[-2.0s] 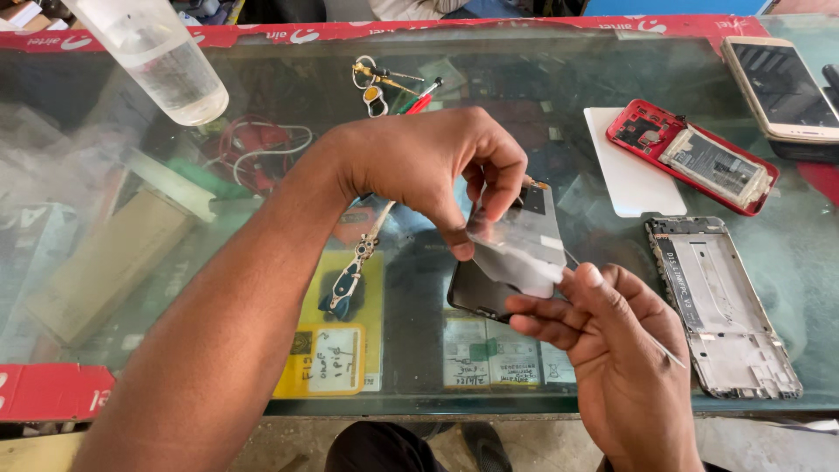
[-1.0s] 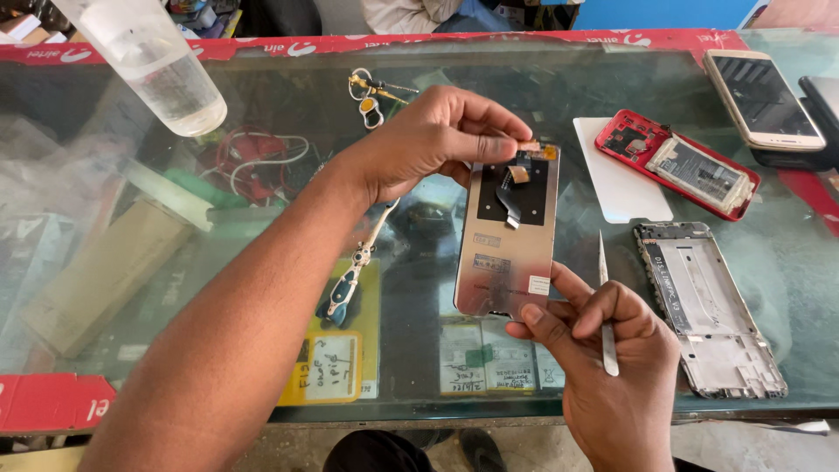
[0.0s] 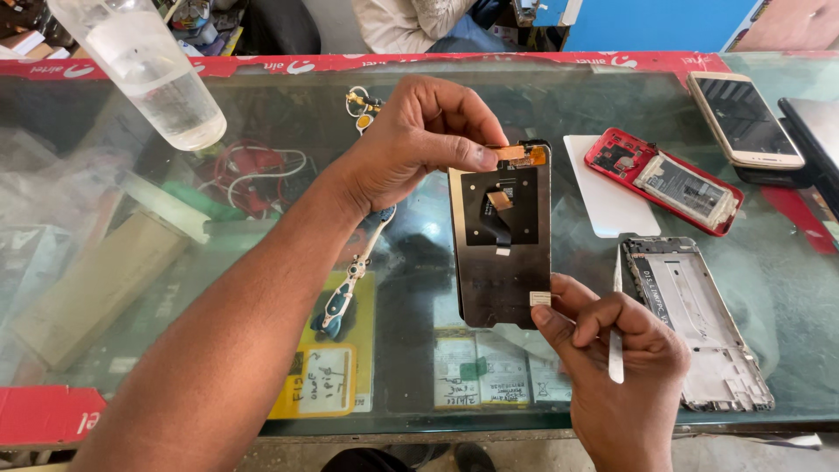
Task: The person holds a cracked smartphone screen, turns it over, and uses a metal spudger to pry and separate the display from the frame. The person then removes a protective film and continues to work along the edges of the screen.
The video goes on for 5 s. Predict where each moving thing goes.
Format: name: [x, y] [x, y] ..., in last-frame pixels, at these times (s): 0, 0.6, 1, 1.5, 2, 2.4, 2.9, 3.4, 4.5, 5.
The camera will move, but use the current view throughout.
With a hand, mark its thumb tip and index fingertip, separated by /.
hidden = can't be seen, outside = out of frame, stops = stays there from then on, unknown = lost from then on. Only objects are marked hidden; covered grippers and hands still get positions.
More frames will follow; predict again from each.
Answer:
cracked smartphone display with silver backing: [502, 235] [505, 250] [506, 250] [505, 252] [504, 250] [505, 248] [507, 249] [506, 246] [515, 248] [521, 250]
left hand: [486, 161]/[493, 143] [491, 167]/[503, 163] [489, 153]/[504, 159] [479, 162]/[499, 160] [491, 168]/[502, 162] [502, 173]/[502, 161] [493, 178]/[503, 164] [505, 178]/[511, 163] [464, 169]/[520, 156] [463, 216]/[529, 152]
right hand: [544, 315]/[576, 341] [546, 317]/[584, 346] [547, 316]/[588, 347] [548, 315]/[590, 346] [548, 313]/[590, 346] [549, 313]/[592, 347] [551, 314]/[593, 344] [549, 315]/[593, 346] [553, 318]/[597, 344] [558, 320]/[602, 342]

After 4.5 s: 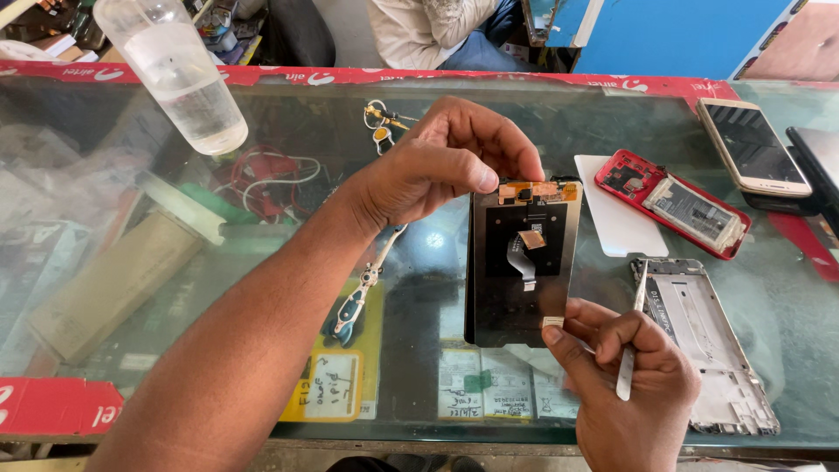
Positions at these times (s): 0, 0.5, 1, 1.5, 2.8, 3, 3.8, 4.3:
cracked smartphone display with silver backing: [523, 264] [529, 266] [530, 273] [526, 277] [518, 292] [514, 298] [533, 329] [537, 319]
metal tweezers: [633, 333] [637, 331] [631, 328] [619, 329] [613, 334] [611, 337] [605, 335] [603, 333]
left hand: [478, 184]/[532, 174] [475, 230]/[541, 171] [483, 274]/[581, 166] [493, 269]/[575, 176] [446, 307]/[572, 215] [444, 311]/[572, 230] [444, 365]/[591, 307] [454, 346]/[585, 287]
right hand: [558, 334]/[602, 362] [563, 336]/[607, 361] [560, 337]/[607, 361] [552, 342]/[589, 365] [541, 344]/[589, 375] [540, 347]/[587, 380] [557, 353]/[559, 347] [538, 343]/[574, 367]

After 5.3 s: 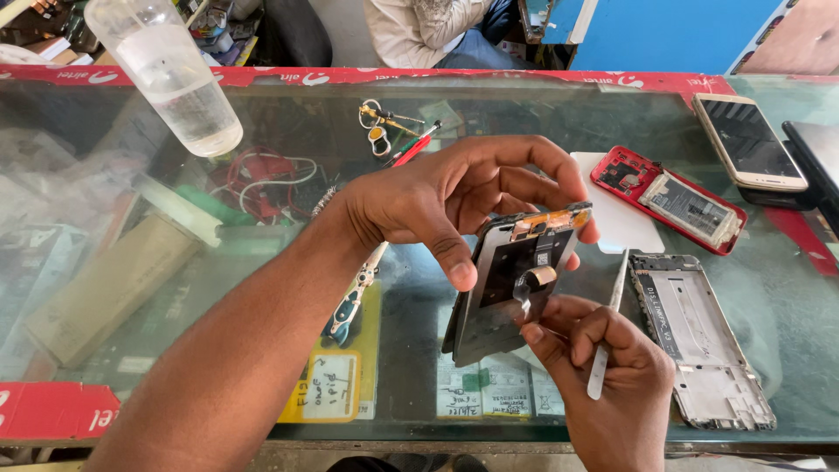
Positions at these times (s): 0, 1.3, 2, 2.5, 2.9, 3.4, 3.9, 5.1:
cracked smartphone display with silver backing: [514, 282] [548, 245] [539, 247] [541, 244] [548, 228] [509, 239] [533, 227] [543, 235]
metal tweezers: [610, 328] [626, 285] [627, 281] [633, 277] [600, 281] [609, 305] [625, 308] [615, 301]
left hand: [461, 293]/[563, 197] [523, 198]/[525, 151] [522, 165]/[513, 153] [520, 189]/[533, 155] [501, 160]/[523, 117] [508, 151]/[555, 100] [501, 148]/[530, 117] [513, 182]/[551, 127]
right hand: [537, 331]/[581, 364] [577, 311]/[559, 287] [571, 312]/[553, 286] [580, 314]/[558, 287] [561, 341]/[532, 311] [542, 332]/[556, 286] [555, 318]/[571, 279] [519, 335]/[568, 270]

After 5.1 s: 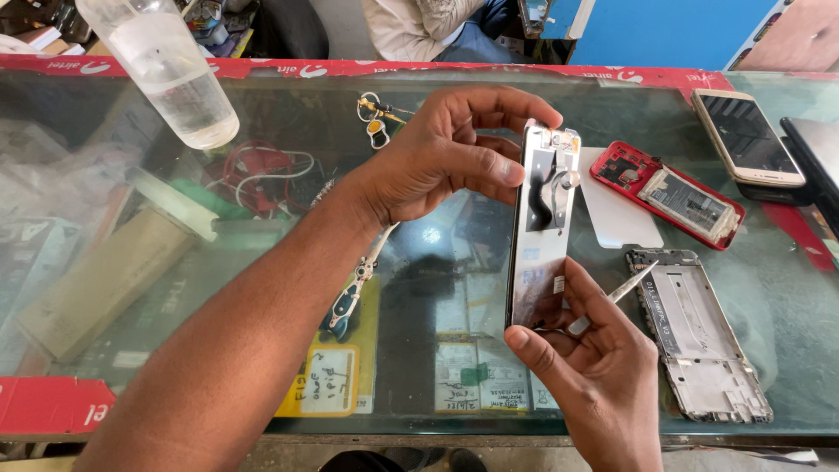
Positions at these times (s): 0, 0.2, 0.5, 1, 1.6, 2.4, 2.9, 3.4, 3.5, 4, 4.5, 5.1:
cracked smartphone display with silver backing: [543, 229] [542, 229] [543, 233] [538, 236] [538, 233] [536, 226] [530, 241] [520, 233] [520, 242] [529, 263] [530, 274] [521, 271]
metal tweezers: [613, 296] [613, 296] [609, 296] [601, 297] [607, 298] [608, 302] [601, 300] [613, 355] [596, 369] [619, 388] [614, 387] [612, 378]
left hand: [513, 176]/[552, 121] [515, 178]/[553, 122] [525, 208]/[559, 130] [521, 207]/[559, 131] [513, 200]/[554, 128] [487, 208]/[544, 137] [488, 235]/[565, 169] [467, 235]/[557, 224] [464, 246]/[551, 233] [457, 273]/[540, 252] [457, 287]/[534, 266] [456, 287]/[530, 261]
right hand: [518, 329]/[566, 265] [521, 334]/[567, 272] [510, 334]/[558, 266] [506, 341]/[557, 274] [501, 340]/[557, 268] [517, 328]/[559, 264] [527, 323]/[542, 268] [673, 414]/[629, 325] [662, 417]/[611, 339] [705, 459]/[651, 387] outside/[731, 427] outside/[744, 429]

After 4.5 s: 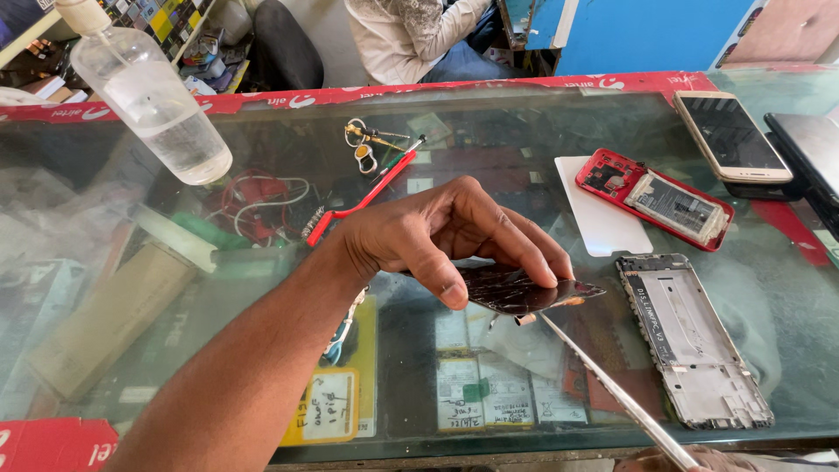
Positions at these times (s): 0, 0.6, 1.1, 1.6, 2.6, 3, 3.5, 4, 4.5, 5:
cracked smartphone display with silver backing: [516, 288] [509, 285] [507, 293] [511, 295] [511, 291] [510, 296] [508, 297] [509, 296] [494, 258] [487, 268]
metal tweezers: [619, 393] [616, 384] [611, 389] [622, 383] [608, 396] [610, 392] [641, 383] [697, 394] [733, 350] [667, 245]
left hand: [444, 306]/[522, 279] [445, 305]/[518, 274] [444, 315]/[516, 286] [451, 317]/[522, 288] [454, 307]/[521, 282] [451, 310]/[521, 290] [443, 312]/[515, 290] [442, 309]/[513, 286] [446, 270]/[524, 246] [444, 266]/[518, 224]
right hand: outside/[738, 430] outside/[751, 431] outside/[770, 430] outside/[767, 432] [686, 449]/[612, 402] [688, 440]/[621, 400] [666, 411]/[622, 389] [724, 417]/[670, 387] [752, 387]/[698, 348] [551, 233]/[614, 269]

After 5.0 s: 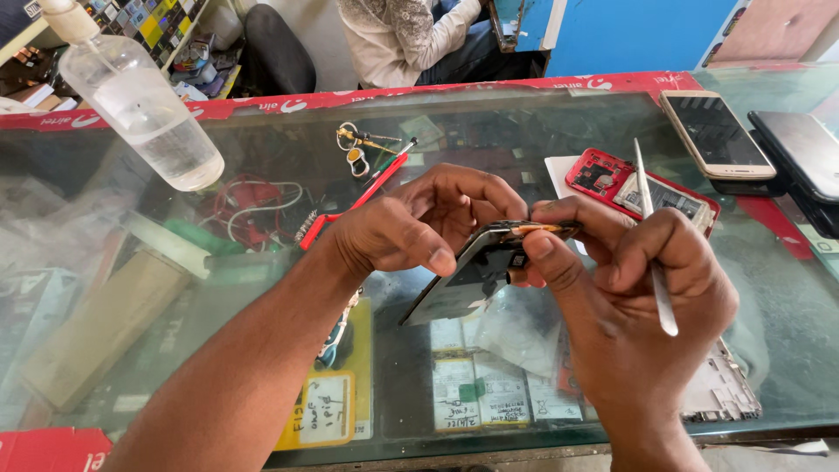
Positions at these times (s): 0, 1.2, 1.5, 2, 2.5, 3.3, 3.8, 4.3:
cracked smartphone display with silver backing: [480, 269] [505, 236] [506, 238] [510, 239] [496, 260] [483, 284] [484, 291] [487, 290]
metal tweezers: [654, 243] [598, 329] [614, 336] [615, 344] [612, 331] [583, 324] [594, 328] [608, 322]
left hand: [437, 267]/[510, 224] [469, 184]/[545, 131] [468, 186]/[540, 136] [473, 182]/[527, 135] [485, 182]/[500, 159] [483, 236]/[475, 204] [477, 255]/[482, 206] [426, 296]/[490, 223]
right hand: [541, 233]/[603, 267] [530, 342]/[563, 353] [529, 355]/[575, 356] [517, 346]/[569, 368] [526, 345]/[575, 356] [522, 355]/[550, 355] [527, 359]/[555, 362] [538, 337]/[563, 344]

